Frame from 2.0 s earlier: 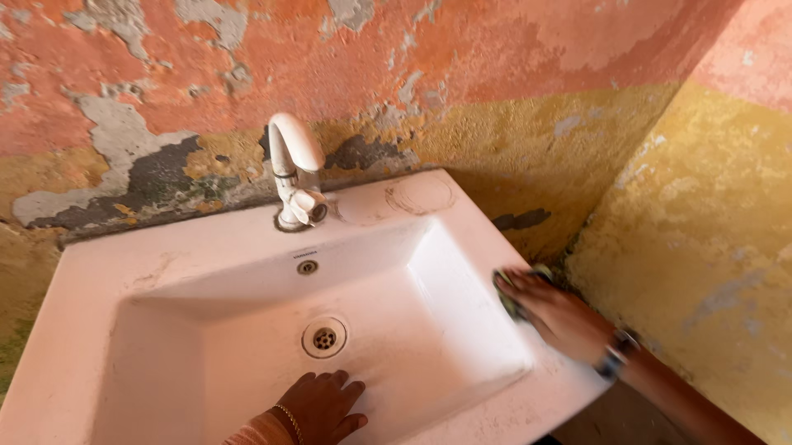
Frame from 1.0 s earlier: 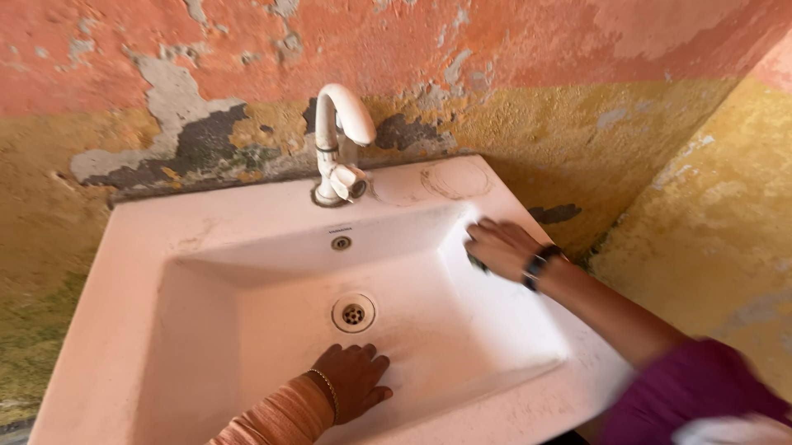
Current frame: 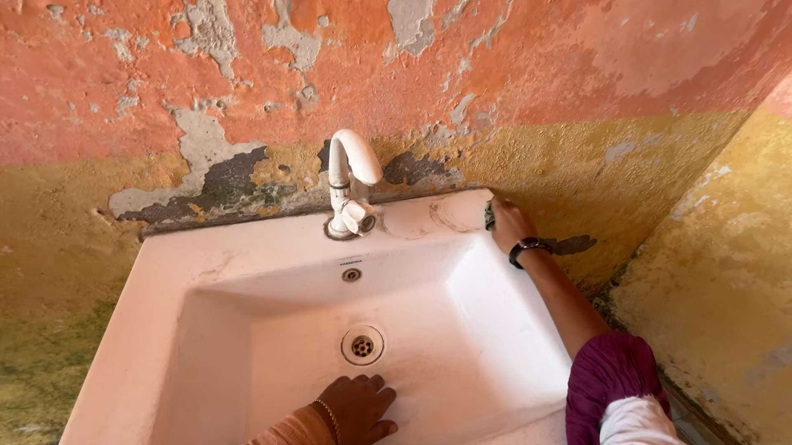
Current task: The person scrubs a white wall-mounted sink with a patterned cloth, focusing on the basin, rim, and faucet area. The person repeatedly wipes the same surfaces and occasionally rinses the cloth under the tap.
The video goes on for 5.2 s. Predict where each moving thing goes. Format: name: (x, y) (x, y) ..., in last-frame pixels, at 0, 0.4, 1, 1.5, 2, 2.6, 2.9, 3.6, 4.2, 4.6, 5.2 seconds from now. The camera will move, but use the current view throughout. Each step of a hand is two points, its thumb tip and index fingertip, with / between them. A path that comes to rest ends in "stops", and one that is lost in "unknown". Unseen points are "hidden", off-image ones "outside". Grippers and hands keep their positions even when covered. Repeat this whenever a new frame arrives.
dark green patterned cloth: (491, 216) (421, 231) (394, 227) (398, 221) (463, 208) (475, 200) (382, 234) (372, 252) (368, 238) (396, 225) (437, 209)
left hand: (392, 429)/(383, 403) (393, 432)/(384, 404) (384, 419)/(388, 404) (388, 411)/(392, 400) (382, 417)/(381, 404) (388, 421)/(387, 400) (389, 426)/(387, 403) (386, 427)/(377, 396) (388, 439)/(379, 404) stops
right hand: (499, 212)/(494, 209) (423, 236)/(412, 235) (400, 234)/(387, 228) (411, 223)/(399, 223) (465, 208)/(461, 207) (478, 193)/(479, 203) (393, 238)/(382, 239) (380, 278)/(374, 273) (379, 255)/(359, 242) (413, 234)/(400, 231) (437, 217)/(441, 198)

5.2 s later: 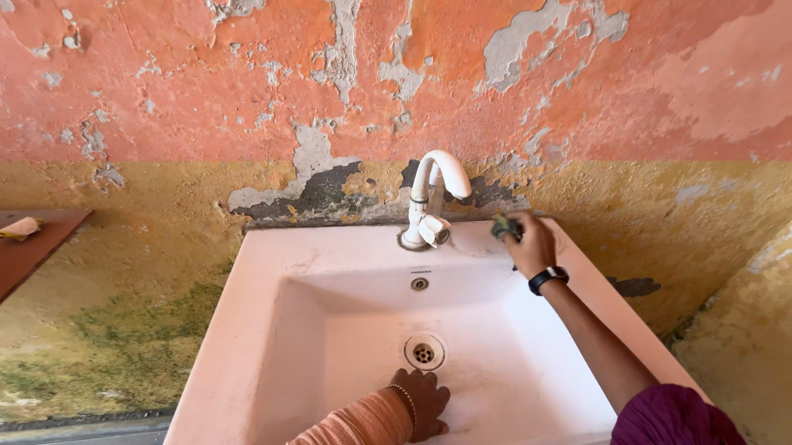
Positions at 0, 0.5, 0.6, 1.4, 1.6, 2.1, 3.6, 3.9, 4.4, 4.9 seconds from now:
dark green patterned cloth: (505, 227) (464, 248) (459, 251) (470, 260) (470, 248) (478, 282) (465, 386) (471, 348) (410, 431) (352, 436)
left hand: (446, 432)/(434, 399) (442, 429)/(434, 393) (442, 430)/(433, 395) (446, 417)/(431, 392) (444, 418)/(429, 394) (379, 345)/(366, 324) (377, 367)/(368, 347) (377, 373)/(368, 350) (370, 365)/(370, 347) (304, 300)/(301, 281)
right hand: (505, 235)/(509, 217) (448, 255)/(449, 244) (445, 264)/(447, 251) (478, 260)/(479, 258) (463, 261)/(466, 255) (488, 297)/(478, 291) (473, 395)/(461, 381) (463, 332)/(469, 351) (421, 436)/(406, 433) (366, 403)/(350, 399)

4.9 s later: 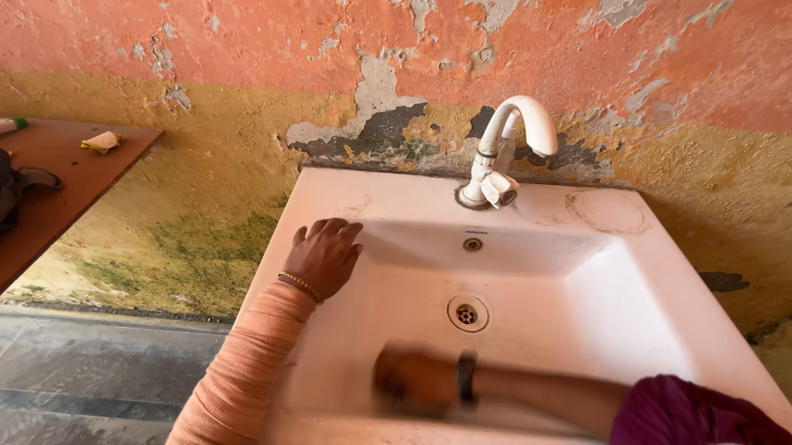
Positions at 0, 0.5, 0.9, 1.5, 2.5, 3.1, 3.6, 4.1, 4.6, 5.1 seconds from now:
dark green patterned cloth: (389, 384) (370, 227) (303, 333) (369, 196) (425, 180) (361, 221) (473, 205) (367, 226) (544, 233) (381, 253)
left hand: (356, 246)/(356, 227) (309, 190)/(310, 188) (293, 180)/(306, 172) (328, 201)/(333, 196) (330, 203)/(327, 184) (335, 197)/(332, 178) (347, 244)/(331, 222) (343, 243)/(333, 226) (343, 246)/(325, 213) (340, 251)/(332, 217)
right hand: (406, 357)/(390, 349) (380, 233)/(374, 220) (322, 340)/(274, 344) (392, 203)/(372, 201) (423, 183)/(427, 193) (360, 208)/(354, 209) (497, 220)/(473, 211) (372, 248)/(364, 235) (543, 254)/(536, 243) (395, 277)/(384, 272)

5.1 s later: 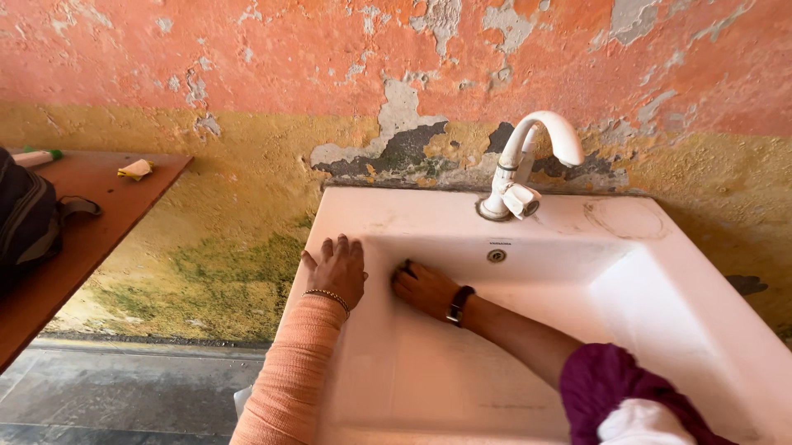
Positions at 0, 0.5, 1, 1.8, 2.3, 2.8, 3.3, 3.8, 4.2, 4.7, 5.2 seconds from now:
dark green patterned cloth: (403, 272) (371, 228) (390, 252) (340, 345) (370, 317) outside (429, 249) (419, 348) (410, 313) (377, 192) (452, 194)
left hand: (365, 272)/(355, 239) (321, 234)/(321, 220) (324, 227)/(324, 216) (319, 226)/(323, 220) (321, 219)/(323, 205) (343, 230)/(340, 218) (363, 242)/(362, 225) (365, 275)/(374, 245) (370, 281)/(380, 247) (393, 312)/(392, 290) (400, 314)/(400, 292)
right hand: (418, 295)/(408, 291) (389, 246)/(374, 239) (400, 249)/(391, 244) (370, 349)/(337, 335) (399, 324)/(373, 316) outside (436, 251)/(418, 232) (429, 350)/(417, 355) (435, 321)/(414, 324) (400, 198)/(377, 195) (470, 211)/(453, 207)

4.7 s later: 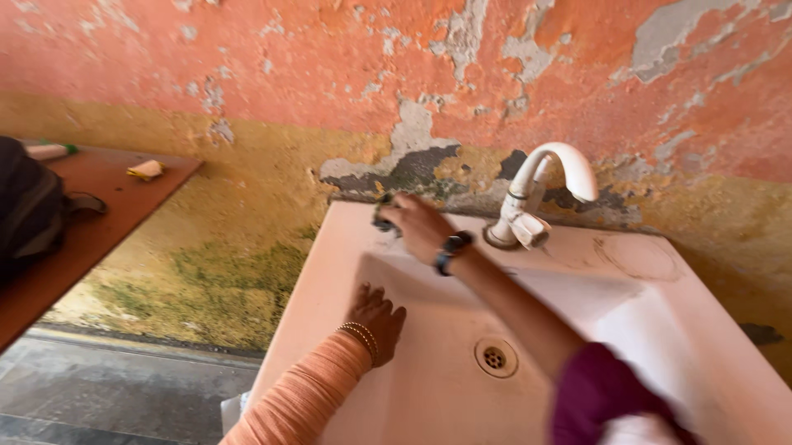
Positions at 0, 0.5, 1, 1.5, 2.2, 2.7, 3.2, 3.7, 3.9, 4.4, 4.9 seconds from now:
dark green patterned cloth: (386, 214) (461, 219) (351, 216) (463, 217) (330, 395) (386, 229) (420, 296) (461, 258) (457, 296) (337, 321) (382, 218)
left hand: (393, 336)/(394, 313) (401, 339)/(402, 315) (386, 339)/(397, 302) (369, 256)/(368, 235) (338, 234)/(332, 218) (376, 266)/(366, 247) (390, 298)/(371, 255) (396, 300)/(372, 256) (388, 273)/(371, 242) (305, 217)/(309, 198) (386, 284)/(367, 250)
right hand: (409, 221)/(386, 216) (478, 238)/(461, 232) (374, 232)/(350, 222) (477, 239)/(456, 222) (371, 405)/(339, 418) (411, 238)/(390, 237) (429, 314)/(418, 305) (470, 272)/(460, 266) (473, 301)/(457, 299) (374, 326)/(331, 332) (398, 235)/(387, 232)

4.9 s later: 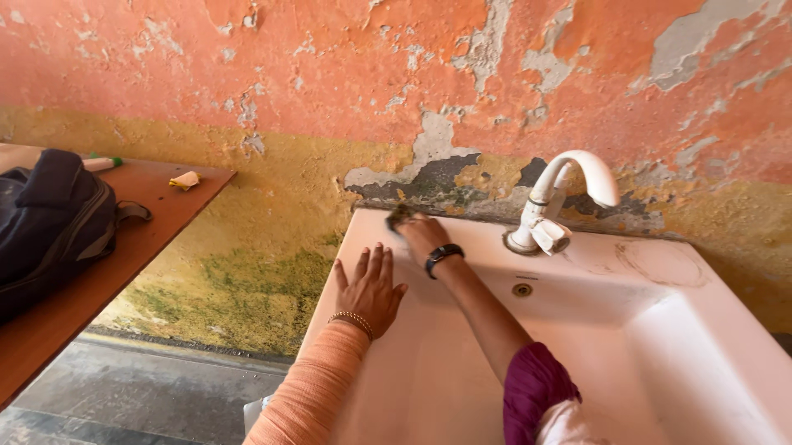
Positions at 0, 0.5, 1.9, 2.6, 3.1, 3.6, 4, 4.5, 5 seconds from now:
dark green patterned cloth: (400, 219) (521, 248) (575, 213) (559, 228) (565, 238) (496, 231) (496, 305) (437, 280) (446, 291)
left hand: (404, 282)/(386, 249) (403, 293)/(388, 259) (497, 373)/(493, 339) (494, 317)/(494, 269) (474, 328)/(479, 269) (475, 326)/(468, 317) (418, 291)/(411, 286) (410, 278)/(414, 251) (424, 283)/(420, 277)
right hand: (415, 235)/(405, 233) (542, 268)/(523, 258) (575, 213)/(571, 200) (549, 252)/(547, 209) (556, 253)/(554, 219) (514, 247)/(501, 244) (502, 328)/(494, 319) (457, 307)/(442, 294) (440, 304)/(429, 297)

